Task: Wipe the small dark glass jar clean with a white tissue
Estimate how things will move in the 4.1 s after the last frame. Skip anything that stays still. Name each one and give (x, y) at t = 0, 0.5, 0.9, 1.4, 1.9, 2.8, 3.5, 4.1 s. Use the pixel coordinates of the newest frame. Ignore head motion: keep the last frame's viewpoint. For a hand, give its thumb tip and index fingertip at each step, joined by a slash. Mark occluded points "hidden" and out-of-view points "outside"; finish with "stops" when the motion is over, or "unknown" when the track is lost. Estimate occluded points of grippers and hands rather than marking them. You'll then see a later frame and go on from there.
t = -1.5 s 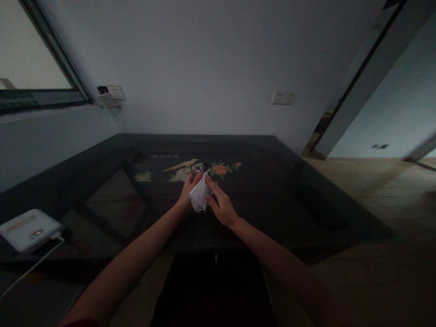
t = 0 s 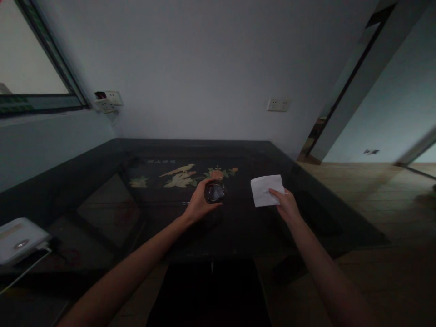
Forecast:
small dark glass jar: (215, 192) (242, 186) (248, 187) (249, 188) (248, 188) hidden (249, 189) (249, 189)
white tissue: (266, 190) (276, 189) (274, 190) (273, 191) (272, 191) (261, 205) (261, 215) (259, 215)
left hand: (221, 204)/(214, 181) (248, 196)/(239, 178) (255, 197)/(246, 179) (255, 198)/(246, 181) (254, 198)/(246, 180) (247, 199)/(251, 196) (244, 210)/(249, 201) (254, 222)/(254, 215)
right hand: (268, 190)/(270, 185) (279, 189)/(282, 185) (278, 189)/(281, 186) (276, 190)/(278, 186) (276, 190)/(278, 186) (275, 187)/(269, 187) (265, 200)/(265, 203) (263, 201)/(266, 203)

